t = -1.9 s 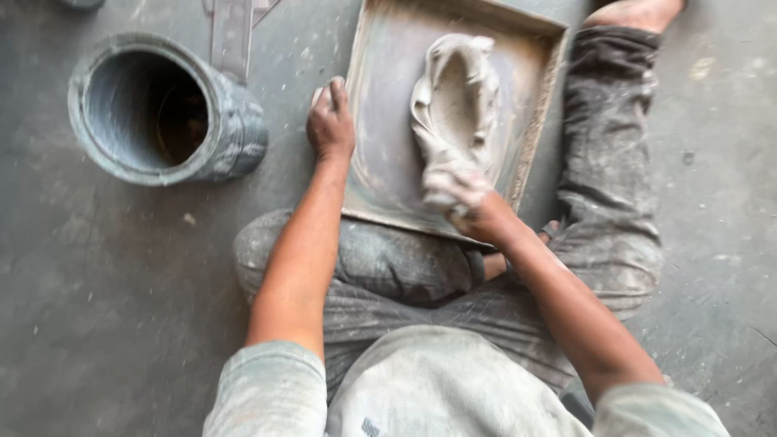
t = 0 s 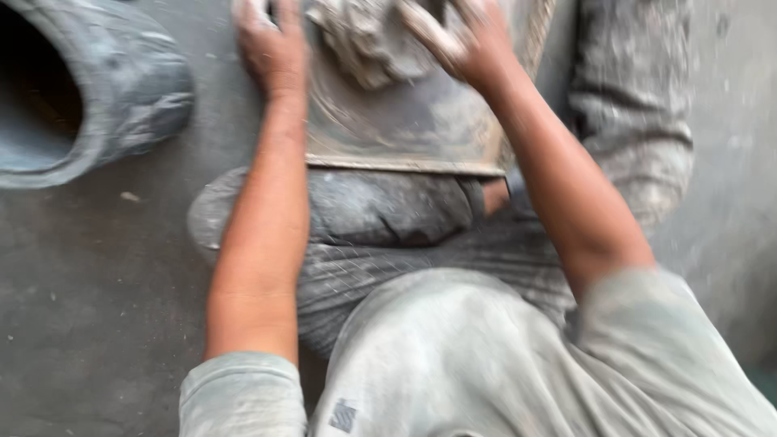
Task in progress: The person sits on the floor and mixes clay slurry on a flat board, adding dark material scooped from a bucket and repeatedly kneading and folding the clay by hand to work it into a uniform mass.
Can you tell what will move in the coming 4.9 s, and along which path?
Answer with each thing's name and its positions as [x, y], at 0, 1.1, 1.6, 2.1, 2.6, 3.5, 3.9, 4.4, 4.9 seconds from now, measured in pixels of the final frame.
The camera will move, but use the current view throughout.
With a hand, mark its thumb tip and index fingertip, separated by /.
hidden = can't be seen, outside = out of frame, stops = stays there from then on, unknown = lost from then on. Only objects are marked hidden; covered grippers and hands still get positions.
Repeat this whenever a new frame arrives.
pale gray clay mass: hidden [394, 17] [363, 0] [409, 19] [385, 22] outside [368, 9] outside [386, 9]
rectangular metal tray: [419, 61] outside outside outside [415, 2] outside stops

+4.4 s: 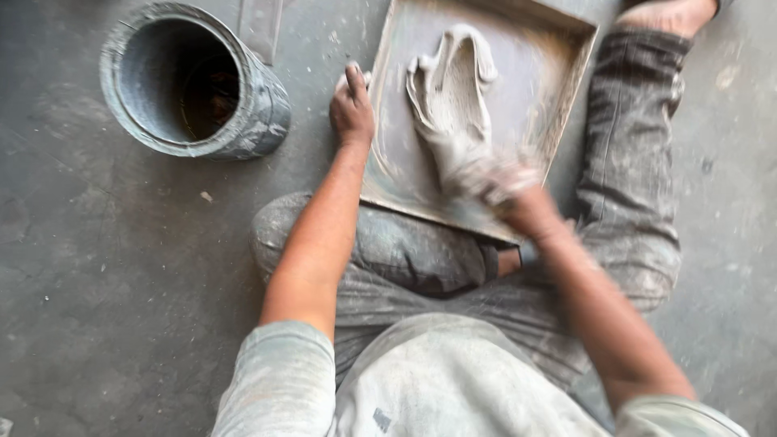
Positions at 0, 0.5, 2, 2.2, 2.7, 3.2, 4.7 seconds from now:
pale gray clay mass: [453, 107] [443, 113] [426, 130] [434, 120] [455, 111] [445, 122] [454, 98]
left hand: [352, 62]/[364, 72] [365, 73]/[360, 81] [346, 86]/[358, 95] [347, 91]/[358, 99] [343, 68]/[362, 79] [351, 86]/[362, 102] [357, 71]/[365, 83]
right hand: [470, 193]/[465, 164] [442, 85]/[435, 48] [419, 129]/[433, 100] [408, 61]/[416, 35] [432, 185]/[421, 168] [424, 69]/[449, 27] [429, 142]/[438, 116]

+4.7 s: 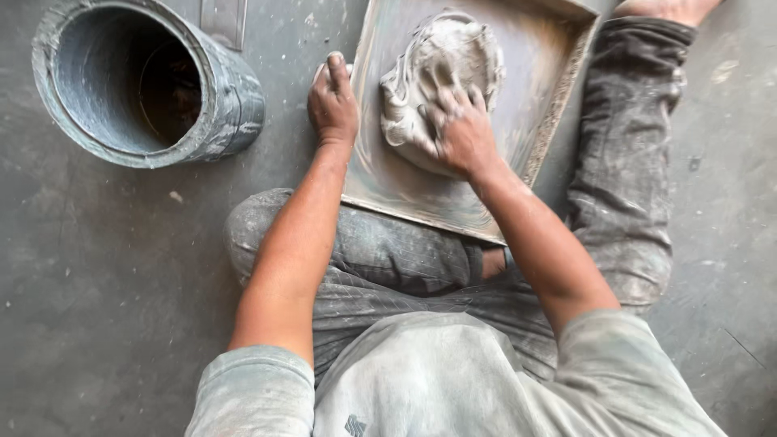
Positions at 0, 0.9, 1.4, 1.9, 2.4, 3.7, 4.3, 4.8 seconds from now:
blue-gray bucket: [146, 83] [140, 71] [224, 28] [279, 99] [289, 98] [311, 88] [312, 78] [254, 67]
rectangular metal tray: [461, 107] [463, 84] stops
left hand: [336, 53]/[346, 64] [194, 141]/[172, 116] [201, 112]/[193, 113] [241, 161]/[235, 162] [262, 174]/[254, 169] [324, 169]/[322, 75] [325, 153]/[320, 55] [278, 162]/[156, 58]
right hand: [415, 132]/[425, 103] [418, 129]/[429, 93] [415, 134]/[428, 100] [420, 128]/[417, 107] [256, 106]/[244, 76] [298, 62]/[292, 71] [294, 58]/[292, 53] [226, 40]/[220, 44]

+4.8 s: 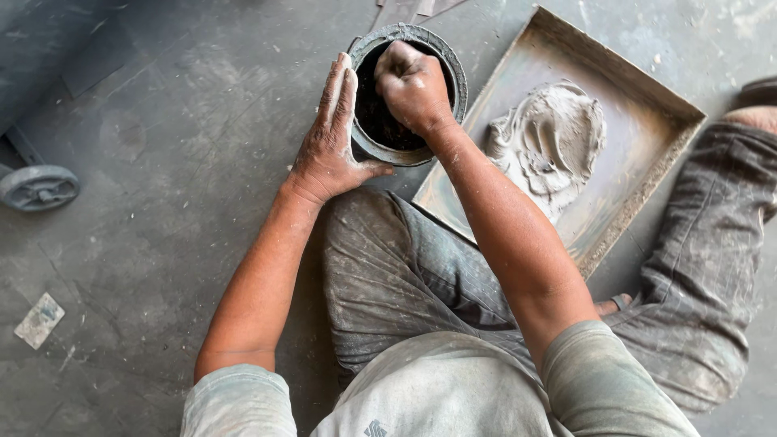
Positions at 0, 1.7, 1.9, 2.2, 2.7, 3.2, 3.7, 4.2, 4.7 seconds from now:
small dark gray lump: hidden [467, 26] [382, 30] [396, 26] [396, 37] [382, 65] [382, 73] [391, 72] hidden
right hand: [387, 73]/[383, 74] [430, 31]/[432, 12] [365, 47]/[352, 13] [363, 29]/[370, 28] [369, 22]/[364, 39] [383, 26]/[359, 25] [346, 81]/[359, 88] [380, 52]/[380, 71] [378, 56]/[375, 55]

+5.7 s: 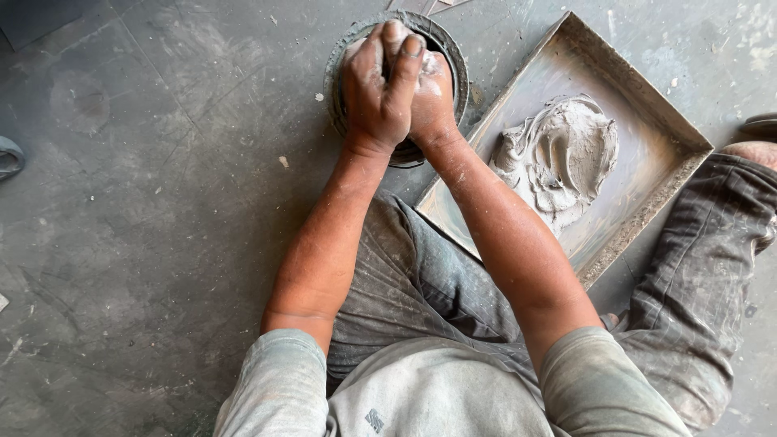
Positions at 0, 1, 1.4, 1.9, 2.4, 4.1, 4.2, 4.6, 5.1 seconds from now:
pale gray clay mass: [557, 158] [557, 158] [594, 182] [577, 168] [585, 179] [590, 181] [583, 175] [557, 167] [557, 170]
blue-gray bucket: [397, 90] [396, 89] [455, 90] [466, 84] [456, 72] [449, 80] [441, 81] [403, 86] [344, 50]
left hand: [415, 39]/[411, 58] [369, 105]/[327, 51] [419, 60]/[443, 25] [497, 53]/[531, 36] [526, 72]/[532, 65] [515, 84]/[523, 80] unknown

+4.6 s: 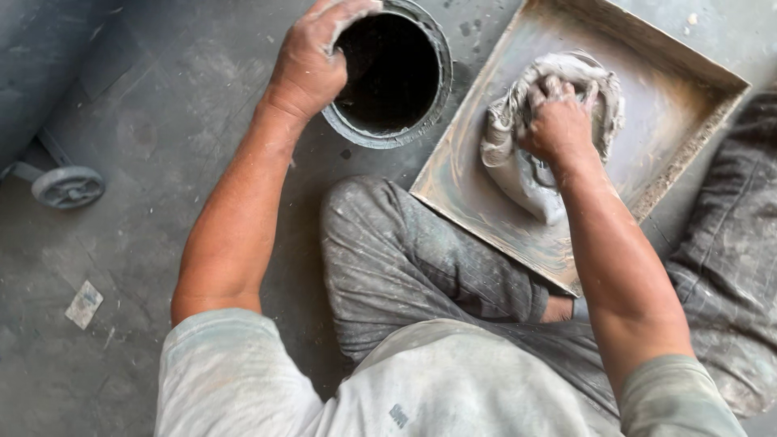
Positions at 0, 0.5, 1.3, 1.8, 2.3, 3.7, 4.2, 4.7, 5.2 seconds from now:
pale gray clay mass: [552, 131] [553, 124] [546, 136] [552, 125] [547, 135] [536, 147] [543, 140] [538, 168] [537, 161]
blue-gray bucket: [381, 73] [339, 53] [321, 66] stops
rectangular metal tray: [578, 141] [578, 141] [570, 157] [573, 140] [576, 160] [574, 158] [579, 150] [576, 152] [571, 159]
left hand: [336, 44]/[370, 7] [286, 42]/outside [479, 103]/[481, 74] [466, 108]/[472, 76] [466, 114]/[468, 94] [473, 109]/[476, 86] [470, 121]/[473, 97] [473, 104]/[477, 83] [468, 115]/[473, 94]
right hand: [521, 120]/[531, 85] [505, 174]/[509, 161] [533, 122]/[554, 86] [503, 184]/[513, 156] [532, 168]/[522, 144] [576, 163]/[565, 138] [542, 39]/[618, 20] [543, 182]/[548, 155] [534, 146]/[548, 117]

